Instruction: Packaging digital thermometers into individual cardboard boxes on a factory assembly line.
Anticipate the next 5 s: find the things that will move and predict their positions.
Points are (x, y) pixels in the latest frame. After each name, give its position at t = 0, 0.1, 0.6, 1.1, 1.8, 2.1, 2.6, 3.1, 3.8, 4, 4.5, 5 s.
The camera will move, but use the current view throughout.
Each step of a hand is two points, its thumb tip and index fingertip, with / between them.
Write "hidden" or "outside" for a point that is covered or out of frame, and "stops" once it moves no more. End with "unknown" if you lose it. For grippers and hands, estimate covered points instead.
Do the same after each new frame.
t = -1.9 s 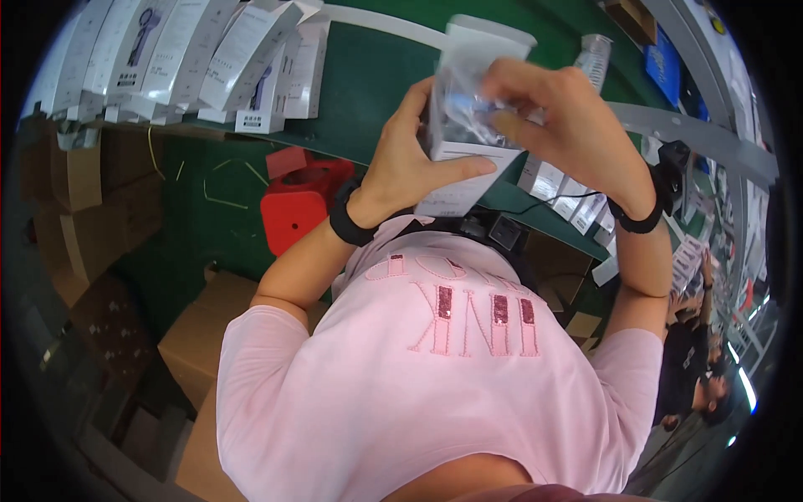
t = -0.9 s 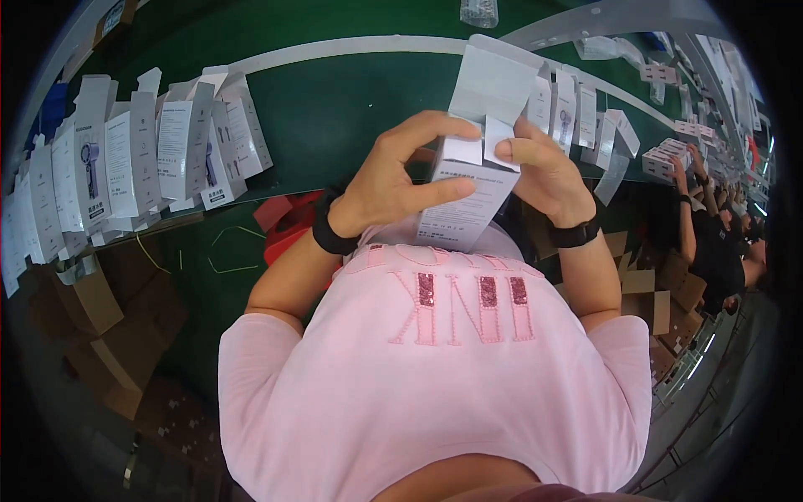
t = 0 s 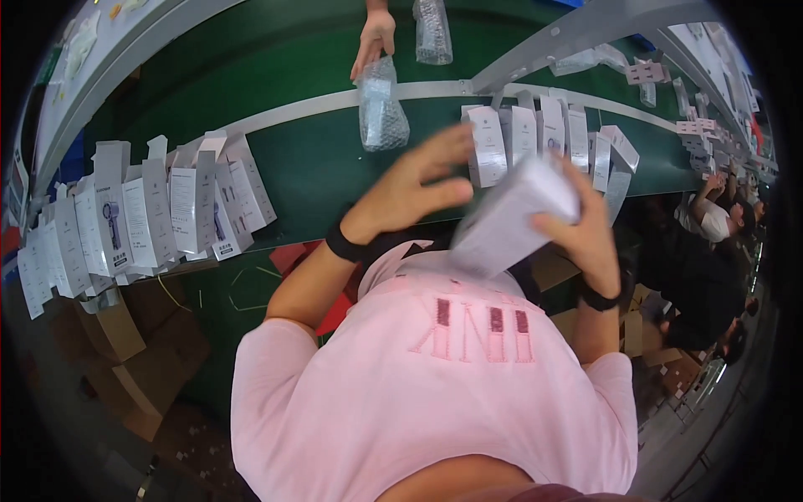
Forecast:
white product box: (517, 216) (595, 195) (659, 157) (642, 140) (653, 141) stops
bubble-wrapped light blue device: (380, 107) (380, 107) (423, 153) (473, 141) stops
bubble-wrapped light blue device: (433, 31) (433, 31) (433, 31) (433, 31) (594, 104) (615, 127) (603, 112) (393, 151) (398, 165) stops
bubble-wrapped light blue device: (573, 60) (573, 60) (573, 60) (573, 60) (573, 60) (573, 60) (573, 60) (573, 60) (597, 87) (624, 113) (619, 122) (346, 128)
left hand: (470, 192)/(473, 134) (438, 141)/(408, 94) (423, 166)/(396, 129) (571, 70)/(564, 29) (591, 78)/(591, 78) (590, 105)/(585, 101) (579, 103)/(562, 83) (373, 150)/(374, 140) (568, 175)/(537, 100) (614, 148)/(612, 101) (606, 165)/(605, 113) (349, 154)/(329, 147)
right hand: (535, 220)/(549, 156) (627, 192)/(642, 161) (666, 155)/(681, 167) (649, 139)/(663, 147) (650, 147)/(658, 136) (646, 135)/(665, 121) (624, 119)/(652, 94) (615, 72)/(621, 56) (606, 99)/(611, 65) (638, 137)/(667, 86) (645, 133)/(661, 122) (620, 79)/(642, 73)

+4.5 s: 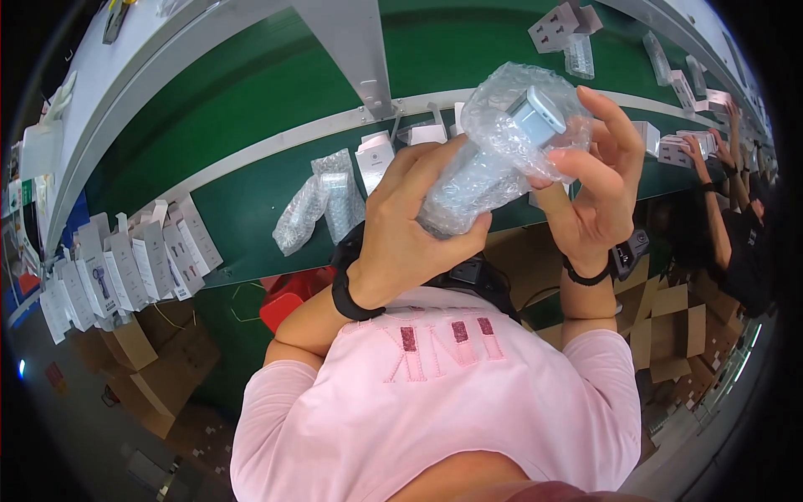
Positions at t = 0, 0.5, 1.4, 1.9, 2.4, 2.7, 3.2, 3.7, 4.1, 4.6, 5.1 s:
bubble-wrapped light blue device: (502, 148) (258, 183) (261, 192) (261, 192) (261, 192) (261, 192) (261, 192) (261, 192) (261, 192) (261, 192) (256, 200)
bubble-wrapped light blue device: (578, 55) (578, 55) (578, 55) (554, 85) (523, 246) (486, 233) (227, 122) (218, 41) (188, 68) stops
white product box: (561, 28) (561, 28) (407, 183) (333, 210) (333, 210) (333, 210) (333, 210) (333, 210) (333, 210) (332, 213) (230, 257)
left hand: (478, 219)/(463, 143) (269, 204)/(255, 198) (407, 214)/(375, 166) (471, 188)/(455, 103) (506, 276)/(513, 207) (482, 270)/(489, 199) (228, 136)/(244, 128) (213, 38)/(221, 35) (252, 167)/(252, 139) (343, 228)/(307, 191) (250, 292)/(211, 249)
right hand: (527, 168)/(555, 146) (587, 61)/(617, 49) (558, 45)/(591, 37) (585, 89)/(574, 93) (554, 272)/(557, 268) (528, 232)/(517, 227) (439, 206)/(425, 134) (380, 248)/(378, 209) (388, 242)/(402, 210) (347, 234)/(343, 220) (265, 303)/(242, 289)

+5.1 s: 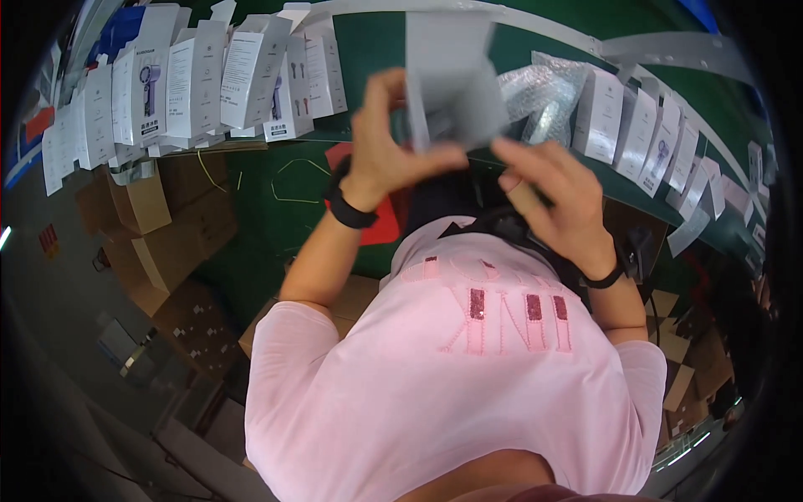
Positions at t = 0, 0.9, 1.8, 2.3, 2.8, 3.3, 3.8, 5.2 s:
bubble-wrapped light blue device: (473, 51) (498, 61) (631, 126) (669, 148) (602, 129) (474, 182) (356, 107) hidden
white product box: (449, 94) (381, 150) (470, 180) (493, 157) (494, 201) (461, 160) (361, 145) (613, 251)
small clear accessory packet: hidden (404, 26) (404, 26) (404, 26) (404, 26) (404, 26) (406, 22) (647, 227)
left hand: (463, 154)/(412, 71) (346, 125)/(379, 110) (382, 59)/(504, 47) (446, 87)/(508, 84) (468, 109)/(511, 128) (430, 167)/(443, 116) (307, 117)/(344, 100) (574, 281)/(626, 157)
right hand: (513, 176)/(504, 142) (522, 44)/(517, 8) (560, 159)/(709, 198) (723, 80)/(706, 41) unknown

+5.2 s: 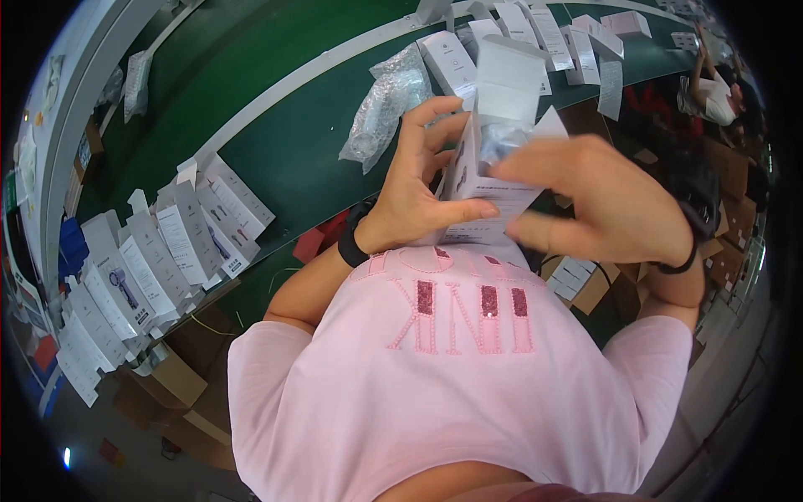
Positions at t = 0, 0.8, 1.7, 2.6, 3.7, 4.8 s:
white product box: (492, 182) (475, 177) (642, 55) (588, 36) (611, 58) (611, 58)
white product box: hidden hidden outside outside outside (575, 128)
left hand: (494, 226)/(458, 101) (477, 174)/(468, 124) (498, 93)/(484, 81) (582, 82)/(551, 96) outside (580, 124)/(542, 88)
right hand: (523, 207)/(506, 150) (509, 144)/(483, 97) (651, 57)/(668, 49) (596, 48)/(605, 27) (584, 79)/(599, 65) (596, 116)/(577, 117)

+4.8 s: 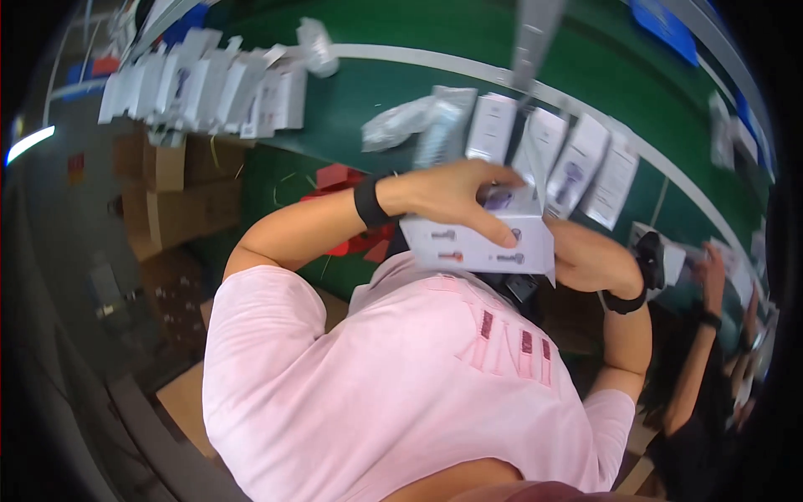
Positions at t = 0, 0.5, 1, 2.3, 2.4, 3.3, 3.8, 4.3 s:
bubble-wrapped light blue device: (317, 46) (317, 46) (317, 46) (297, 40) (277, 51) (333, 88) (308, 104) (336, 118)
white product box: (479, 236) (332, 202) (277, 164) (332, 113) stops
left hand: (503, 245)/(518, 195) (355, 173)/(370, 194) (298, 148)/(314, 171) (271, 82)/(294, 40) (261, 106)/(303, 58) (304, 136)/(350, 94) (321, 143)/(327, 95) (331, 160)/(347, 120)
right hand: (539, 258)/(515, 241) (394, 209)/(378, 199) (300, 178)/(289, 181) (298, 15)/outside (273, 23)/outside (319, 46)/(378, 3) (258, 123)/(277, 29) (320, 121)/(308, 93)

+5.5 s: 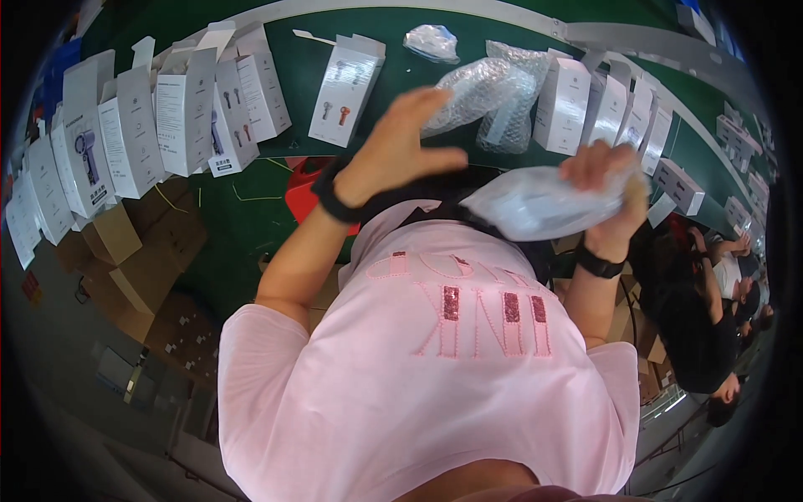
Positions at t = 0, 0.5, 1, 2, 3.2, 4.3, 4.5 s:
bubble-wrapped light blue device: (511, 107) (511, 107) (511, 107) (535, 108) (658, 189) (708, 276) (708, 276)
bubble-wrapped light blue device: (467, 92) (480, 102) (497, 132) (435, 93) (435, 93) (435, 93) (442, 73)
bubble-wrapped light blue device: (546, 201) (587, 180) (578, 208) (614, 223) (633, 236) (593, 268) (579, 239)
left hand: (459, 162)/(452, 100) (479, 135)/(471, 86) (485, 170)/(483, 107) (512, 67)/(528, 72) (626, 157)/(631, 168) (618, 150)/(607, 92) (460, 92)/(412, 44)
right hand: (633, 189)/(604, 181) (582, 159)/(588, 123) (556, 181)/(558, 155) (597, 199)/(611, 172) (662, 213)/(663, 213) (655, 233)/(640, 222) (620, 202)/(609, 187)

